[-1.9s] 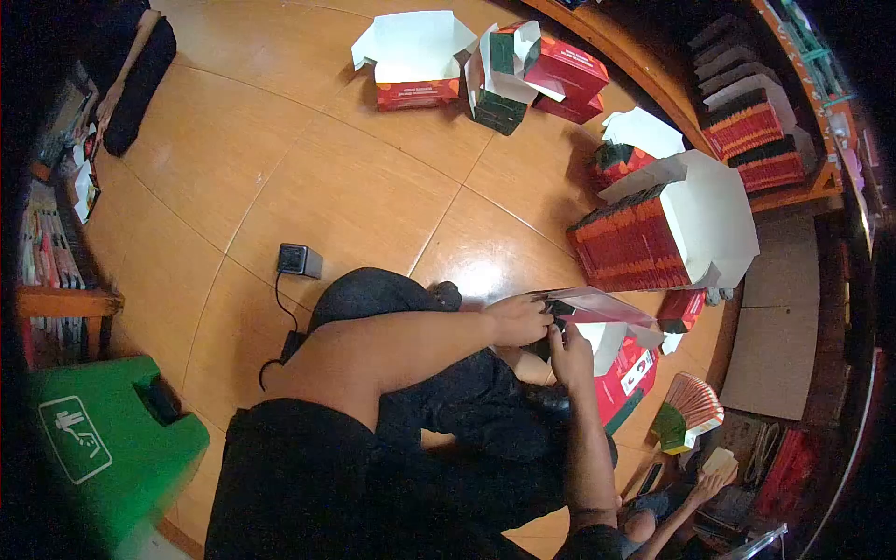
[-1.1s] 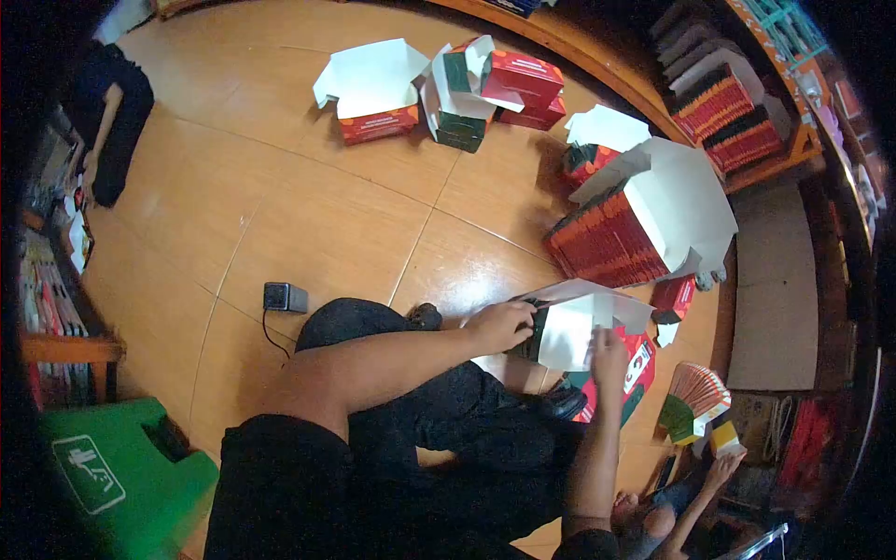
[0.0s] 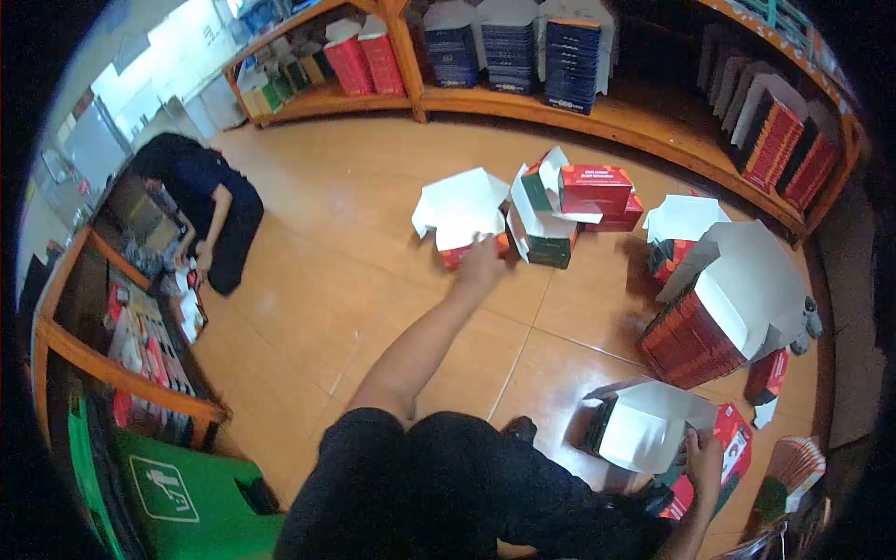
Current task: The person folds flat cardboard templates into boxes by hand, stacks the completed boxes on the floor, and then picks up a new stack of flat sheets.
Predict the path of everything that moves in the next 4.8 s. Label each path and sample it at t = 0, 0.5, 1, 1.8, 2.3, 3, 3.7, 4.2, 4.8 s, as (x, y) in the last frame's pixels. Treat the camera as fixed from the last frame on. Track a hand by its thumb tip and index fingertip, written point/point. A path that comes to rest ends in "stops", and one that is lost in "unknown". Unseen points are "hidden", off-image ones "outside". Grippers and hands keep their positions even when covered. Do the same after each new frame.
stack of nested red and green boxes: (641, 427) (648, 437) (648, 437) (648, 437) (648, 437) (606, 425) (609, 429) (608, 428) (625, 444)
red and green cardboard box: (463, 220) (519, 234) (653, 443) (628, 444) (657, 448) (668, 419) (664, 423) (658, 424) (662, 443)
left hand: (503, 257)/(491, 242) (508, 323)/(507, 315) (590, 435)/(582, 374) (576, 422)/(589, 398) (597, 451)/(610, 446) (599, 452)/(607, 444) (606, 456)/(610, 451) (609, 452)/(608, 446) (600, 456)/(606, 442)
right hand: (692, 433)/(689, 438) (666, 432)/(664, 423) (704, 435)/(698, 422) (681, 435)/(684, 421) (692, 429)/(700, 413) (691, 407)/(700, 402) (690, 409)/(702, 402) (647, 437)/(657, 426) (618, 443)/(628, 453)

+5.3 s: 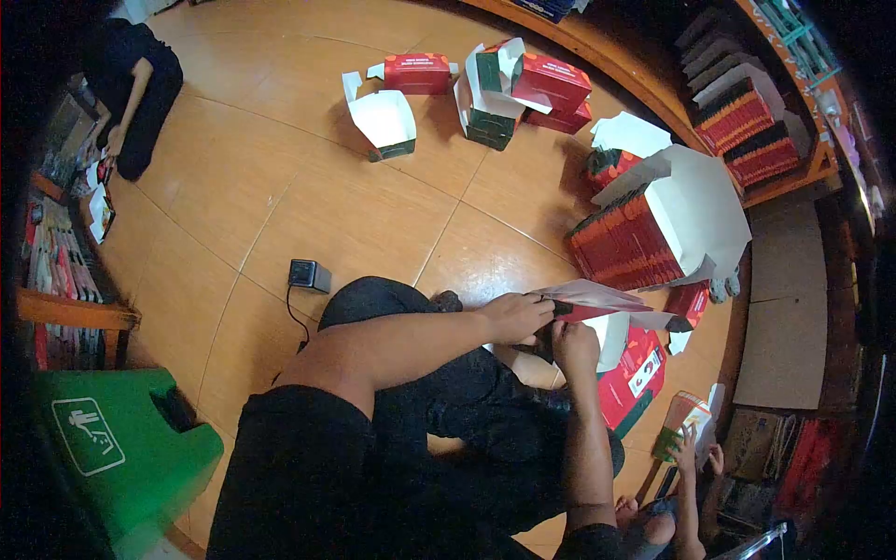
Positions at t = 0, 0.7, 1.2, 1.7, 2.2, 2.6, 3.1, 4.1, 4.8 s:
red and green cardboard box: (382, 122) (382, 122) (382, 122) (382, 122) (382, 122) (375, 130) (497, 162) (634, 370) (610, 337)
left hand: (530, 340)/(542, 318) (529, 337)/(546, 314) (560, 315)/(549, 310) (554, 301)/(537, 310) (392, 140)/(394, 129) (362, 120)/(366, 114) (436, 145)/(447, 135) (630, 346)/(621, 333) (582, 296)/(607, 268)
right hand: (559, 320)/(566, 336) (551, 323)/(558, 336) (630, 331)/(632, 335) (615, 335)/(618, 327) (633, 333)/(624, 345) (557, 396)/(542, 391) outside/(367, 558) (676, 361)/(662, 346) (667, 335)/(657, 327)

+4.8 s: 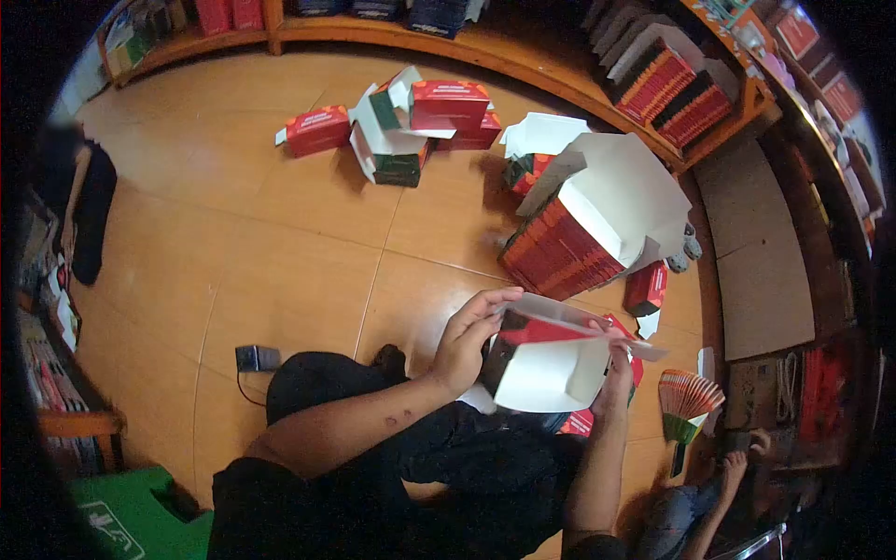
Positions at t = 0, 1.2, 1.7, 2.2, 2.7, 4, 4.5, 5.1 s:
stack of nested red and green boxes: (507, 353) (519, 342) (501, 348) (500, 345) (509, 347) (539, 349) (532, 353) (532, 355)
red and green cardboard box: (553, 357) (577, 363) (559, 339) (551, 338) (543, 339) (553, 344) (548, 349) (546, 352)
left hand: (500, 330)/(522, 294) (485, 370)/(488, 365) (493, 389)/(487, 379) (495, 383)/(491, 376) (493, 381)/(492, 376) (490, 377)/(498, 354) (475, 336)/(461, 334) (358, 149)/(354, 152)
right hand: (618, 337)/(606, 331) (587, 340)/(595, 330) (577, 341)/(591, 327) (537, 372)/(548, 357) (510, 380)/(519, 386) (510, 365)/(518, 373) (565, 361)/(562, 354) (542, 357)/(540, 350)

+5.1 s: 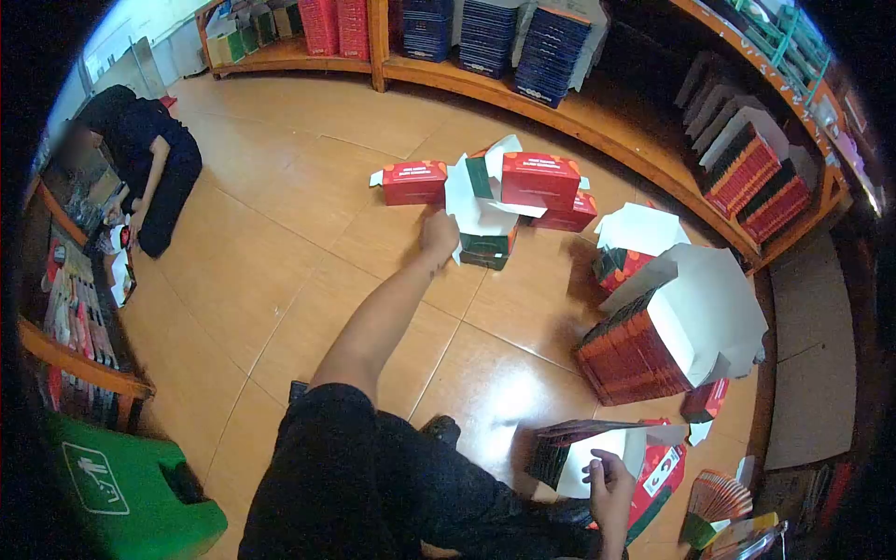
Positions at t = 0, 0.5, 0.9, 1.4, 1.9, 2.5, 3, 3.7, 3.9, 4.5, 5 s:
stack of nested red and green boxes: (581, 455) (581, 455) (581, 455) (581, 455) (581, 455) (561, 447) (565, 450) (585, 463) (587, 464) (596, 458) (589, 449)
red and green cardboard box: (479, 213) (444, 233) (551, 414) (602, 491) (610, 501) (626, 451) (613, 454) (616, 457) (617, 458) (612, 455) (596, 444)
red and green cardboard box: (539, 181) (518, 230) (465, 293) stops
red and green cardboard box: hidden (560, 250) (543, 292) stops
red and green cardboard box: (483, 249) (403, 270) (393, 256) stops
left hand: (454, 216)/(449, 216) (414, 194)/(417, 187) (494, 374)/(497, 355) (586, 491)/(590, 445) (575, 518)/(584, 492) (548, 483)/(551, 477) (553, 484)/(554, 474) (548, 479)/(557, 464) (545, 479)/(559, 460) (552, 473)/(559, 453) (564, 426)/(547, 437)
right hand: (593, 463)/(593, 454) (587, 470)/(588, 460) (614, 493)/(631, 438) (659, 502)/(655, 483) (650, 487)/(661, 465) (650, 449)/(663, 430) (626, 464)/(642, 455) (574, 473)/(580, 480) (574, 473)/(579, 483) (609, 461)/(612, 461) (638, 447)/(634, 450)

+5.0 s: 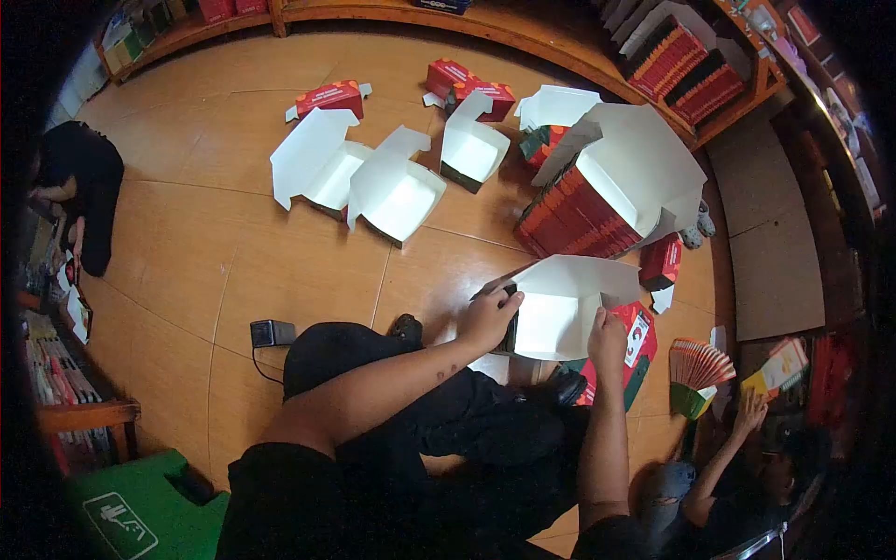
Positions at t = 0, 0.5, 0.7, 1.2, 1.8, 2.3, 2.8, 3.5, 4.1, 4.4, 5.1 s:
stack of nested red and green boxes: (553, 316) (545, 316) (546, 313) (561, 320) (620, 280) (620, 280) (620, 280) (514, 307) (520, 314) (522, 319) (555, 320)
red and green cardboard box: (396, 190) (396, 190) (400, 191) (390, 112) (528, 332) (574, 326) (591, 317) (591, 291) (582, 294) (583, 302) (579, 310)
left hand: (521, 293)/(508, 311) (481, 283)/(453, 285) (408, 186)/(396, 172) (358, 119)/(364, 107) (567, 293)/(593, 284) (573, 323)/(595, 253) (587, 333)/(586, 312) (525, 350)/(521, 337) (528, 348)/(524, 339) (522, 353)/(521, 344) (523, 350)/(516, 324)
right hand: (602, 308)/(599, 314) (618, 308)/(615, 310) (619, 308)/(618, 307) (626, 310)/(616, 315) (581, 369)/(568, 328) (645, 328)/(624, 311) (627, 328)/(633, 309) (605, 299)/(618, 282) (565, 335)/(574, 324) (540, 348)/(548, 350) (538, 352)/(547, 353)

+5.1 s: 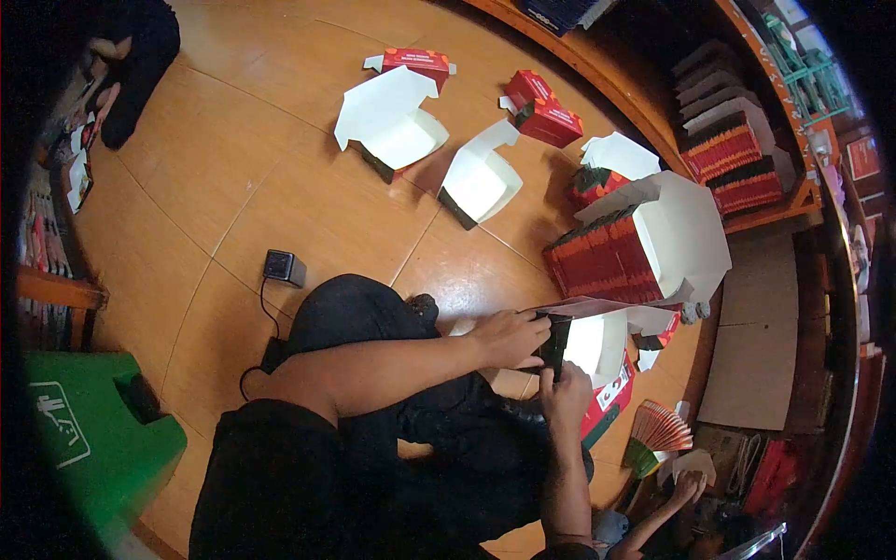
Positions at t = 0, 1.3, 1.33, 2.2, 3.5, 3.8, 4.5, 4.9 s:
stack of nested red and green boxes: (571, 344) (576, 340) (576, 340) (576, 339) (583, 317) (583, 317) (583, 317) (542, 323)
red and green cardboard box: (480, 179) (480, 179) (480, 179) (491, 163) (613, 367) (611, 400) (608, 362) (608, 327)
left hand: (535, 363)/(536, 337) (562, 316)/(543, 327) (561, 314)/(541, 326) (473, 132)/(472, 129) (601, 314)/(601, 272) (599, 372)/(622, 332) (607, 351)/(605, 328) (537, 371)/(533, 360)
right hand: (548, 369)/(555, 373) (618, 350)/(613, 357) (617, 351)/(612, 359) (627, 353)/(623, 352) (637, 383)/(630, 363) (639, 367)/(618, 359) (625, 376)/(630, 360) (627, 350)/(630, 354)

